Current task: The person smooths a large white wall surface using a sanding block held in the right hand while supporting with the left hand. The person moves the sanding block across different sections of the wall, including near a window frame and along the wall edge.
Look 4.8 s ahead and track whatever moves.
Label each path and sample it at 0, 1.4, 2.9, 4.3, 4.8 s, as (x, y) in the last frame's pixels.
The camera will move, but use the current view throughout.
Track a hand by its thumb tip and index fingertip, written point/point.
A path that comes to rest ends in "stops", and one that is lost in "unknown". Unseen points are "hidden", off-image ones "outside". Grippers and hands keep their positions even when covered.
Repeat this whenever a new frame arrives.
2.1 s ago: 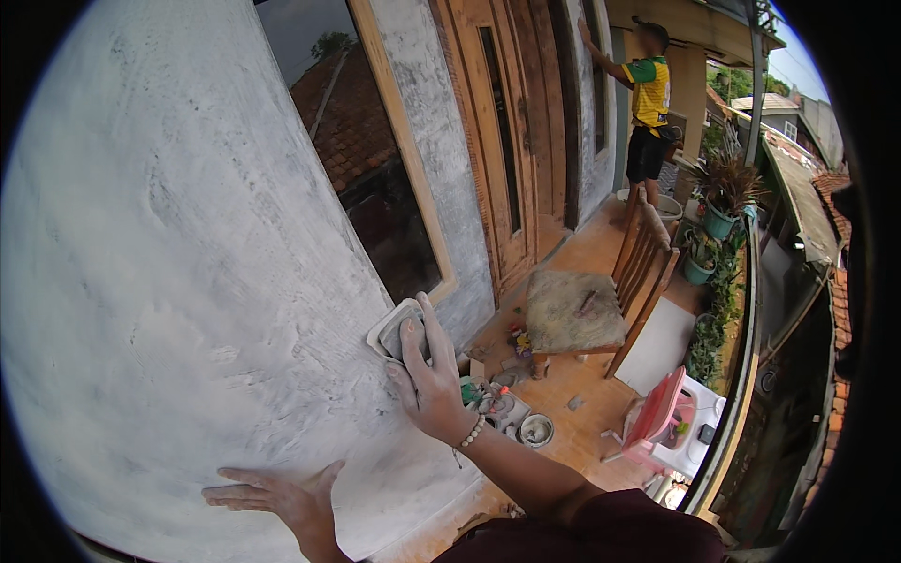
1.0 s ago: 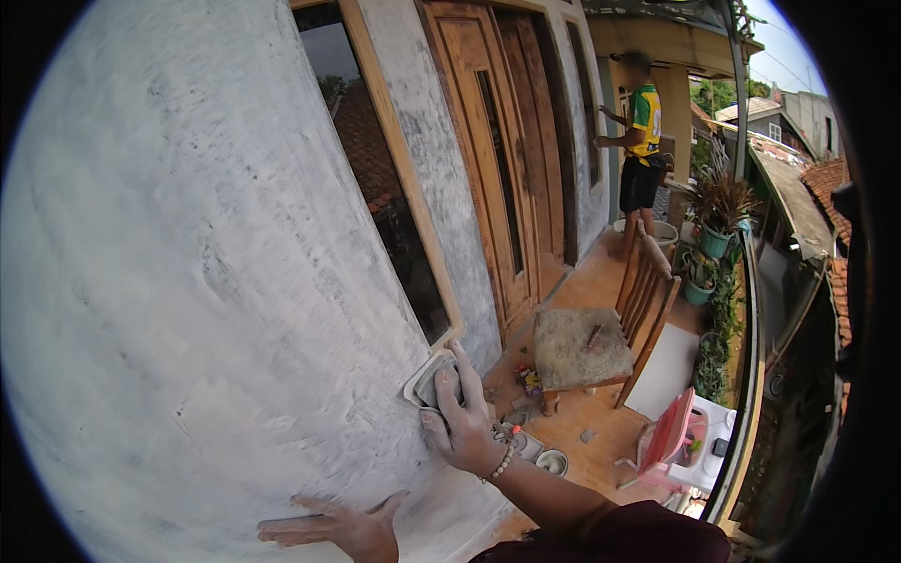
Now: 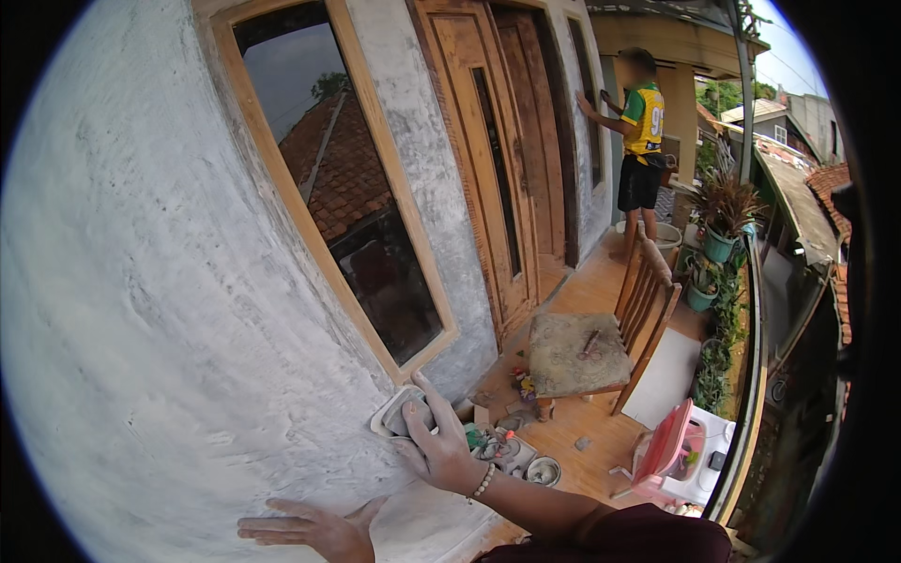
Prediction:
gray sanding block with sandpaper: (403, 414) (405, 426) (427, 434) (425, 420) (439, 439)
left hand: (371, 504)/(261, 504) (365, 495)/(275, 495) stops
right hand: (396, 447)/(400, 413) (394, 448)/(404, 411) (413, 456)/(425, 425) (419, 445)/(415, 421) (422, 461)/(426, 442)

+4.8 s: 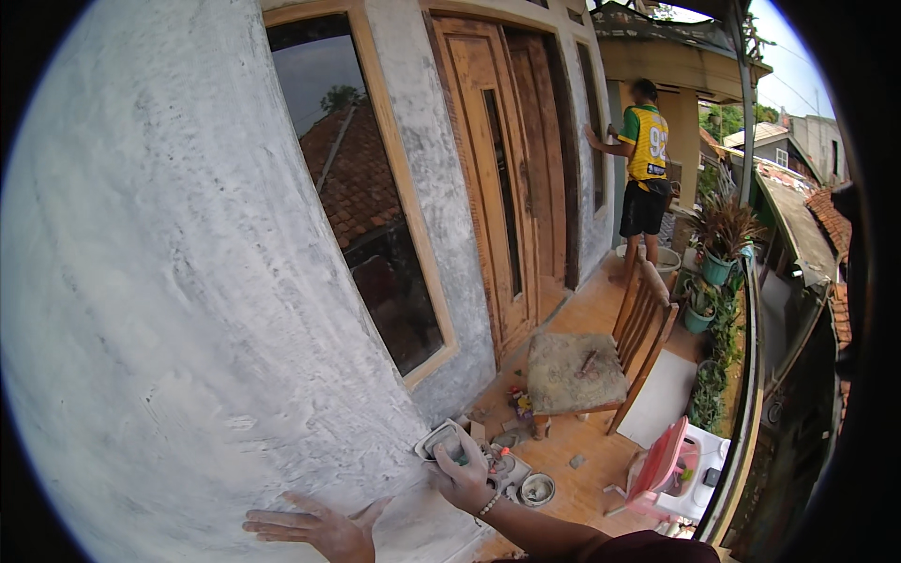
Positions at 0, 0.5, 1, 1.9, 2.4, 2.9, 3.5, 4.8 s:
gray sanding block with sandpaper: (442, 445) (444, 450) (431, 442) (422, 452) (421, 453) (422, 456) (418, 423) (389, 474)
left hand: (385, 501)/(281, 491) (383, 498)/(282, 490) (381, 501)/(278, 494) (371, 502)/(279, 488) (373, 503)/(283, 490) (378, 498)/(279, 492) (380, 504)/(280, 497) (382, 519)/(333, 511)
right hand: (424, 466)/(429, 447) (425, 468)/(429, 451) (413, 459)/(419, 442) (413, 468)/(404, 449) (408, 470)/(404, 451) (409, 470)/(406, 451) (410, 447)/(403, 426) (396, 489)/(387, 474)

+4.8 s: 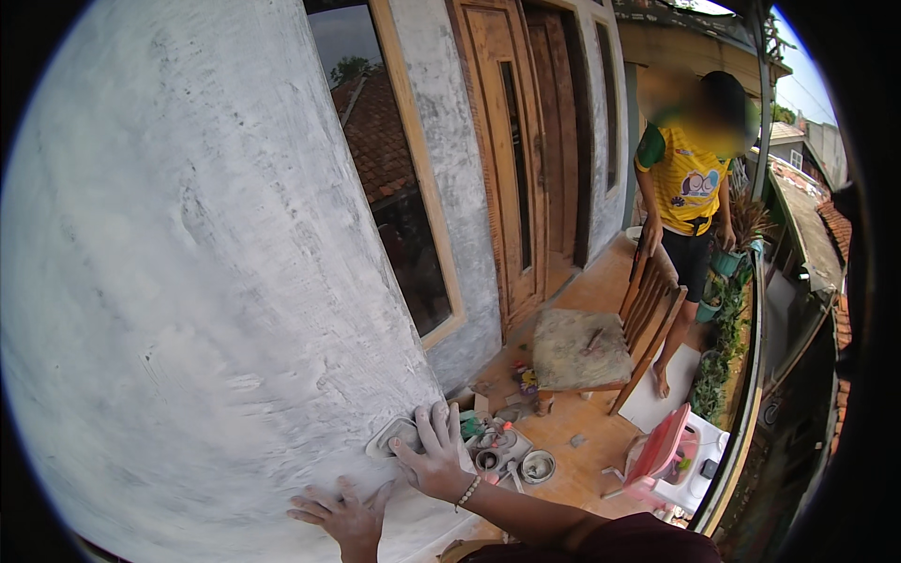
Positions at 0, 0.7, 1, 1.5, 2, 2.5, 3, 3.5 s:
gray sanding block with sandpaper: (394, 441) (399, 406) (420, 336) (404, 364) (407, 386) (405, 388) (400, 364) (386, 350)
left hand: (385, 487)/(336, 478) (287, 474)/(209, 464) (269, 451)/(195, 452) (300, 444)/(237, 443) unknown
right hand: (401, 456)/(392, 440) (381, 427)/(391, 393) (404, 373)/(428, 323) (419, 384)/(406, 360) (413, 397)/(403, 378) (404, 397)/(396, 379) (394, 378)/(380, 357) (392, 365)/(377, 347)

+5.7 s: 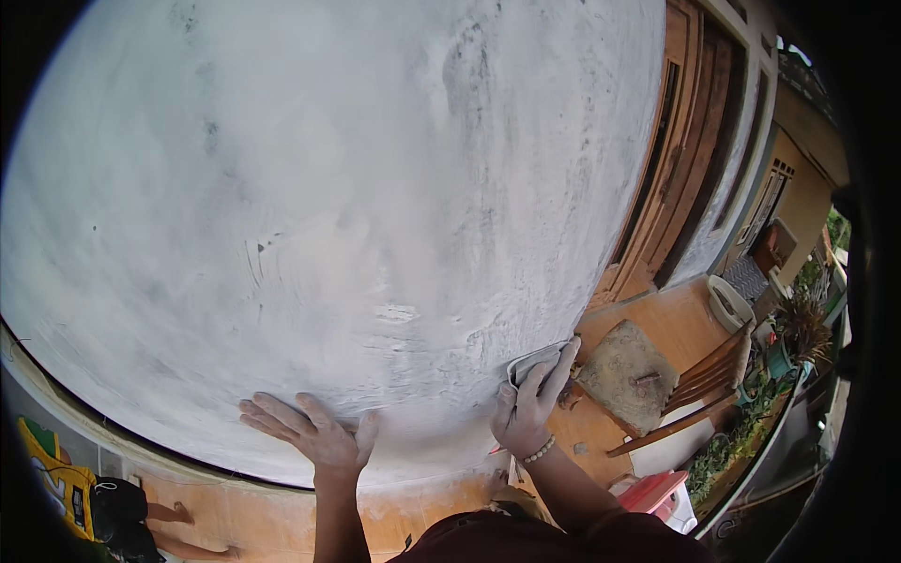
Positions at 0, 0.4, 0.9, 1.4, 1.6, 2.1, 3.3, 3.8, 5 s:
gray sanding block with sandpaper: (539, 367) (524, 340) (490, 352) (486, 336) (488, 309) (501, 347) (591, 199) (589, 214) (530, 353)
left hand: (379, 406)/(296, 388) (362, 404)/(289, 389) (361, 406)/(273, 380) (367, 413)/(268, 387) (366, 417)/(262, 392) (401, 430)/(291, 407) (387, 350)/(326, 312) (430, 386)/(312, 349) (415, 411)/(289, 375)
right hand: (510, 371)/(541, 328) (492, 353)/(524, 318) (454, 357)/(489, 324) (450, 353)/(477, 329) (439, 335)/(482, 303) (480, 365)/(491, 338) (563, 258)/(601, 204) (551, 271)/(584, 225) (502, 371)/(526, 341)

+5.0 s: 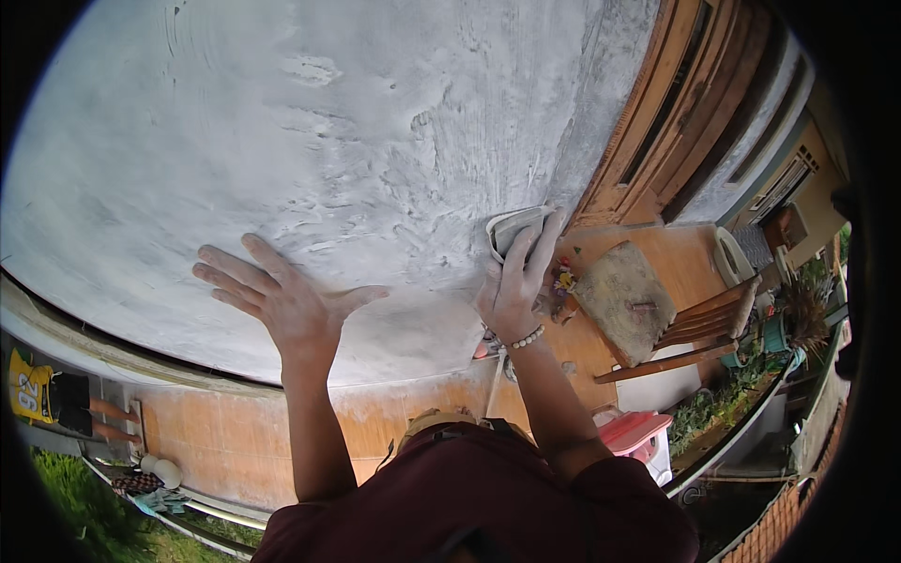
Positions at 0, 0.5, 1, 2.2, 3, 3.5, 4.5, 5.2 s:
gray sanding block with sandpaper: (518, 235) (519, 217) (525, 216) (537, 220) (494, 260) (492, 276) (492, 273) (548, 158)
left hand: (385, 290)/(242, 236) (381, 290)/(239, 241) (375, 289)/(232, 247) (372, 288)/(227, 249) (360, 294)/(223, 255) unknown
right hand: (485, 253)/(514, 219) (494, 240)/(519, 203) (496, 241)/(517, 207) (502, 254)/(526, 220) (468, 269)/(493, 243) (464, 281)/(487, 260) (465, 282)/(488, 258) (506, 218)/(541, 177)

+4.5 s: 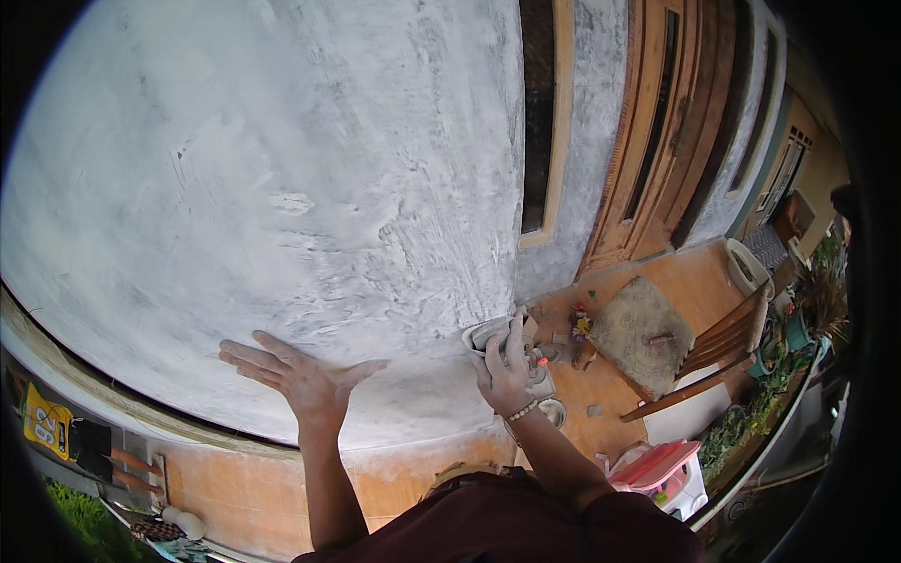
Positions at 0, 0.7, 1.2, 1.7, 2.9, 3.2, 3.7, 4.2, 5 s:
gray sanding block with sandpaper: (491, 336) (526, 226) (521, 214) (528, 260) (528, 283) (508, 345) (517, 343) (505, 356) (499, 415)
right hand: (468, 347)/(487, 323) (494, 287)/(520, 245) (492, 271)/(514, 228) (491, 296)/(512, 266) (503, 317)/(527, 283) (485, 351)/(503, 326) (500, 351)/(516, 324) (496, 371)/(502, 348) (523, 415)/(499, 413)

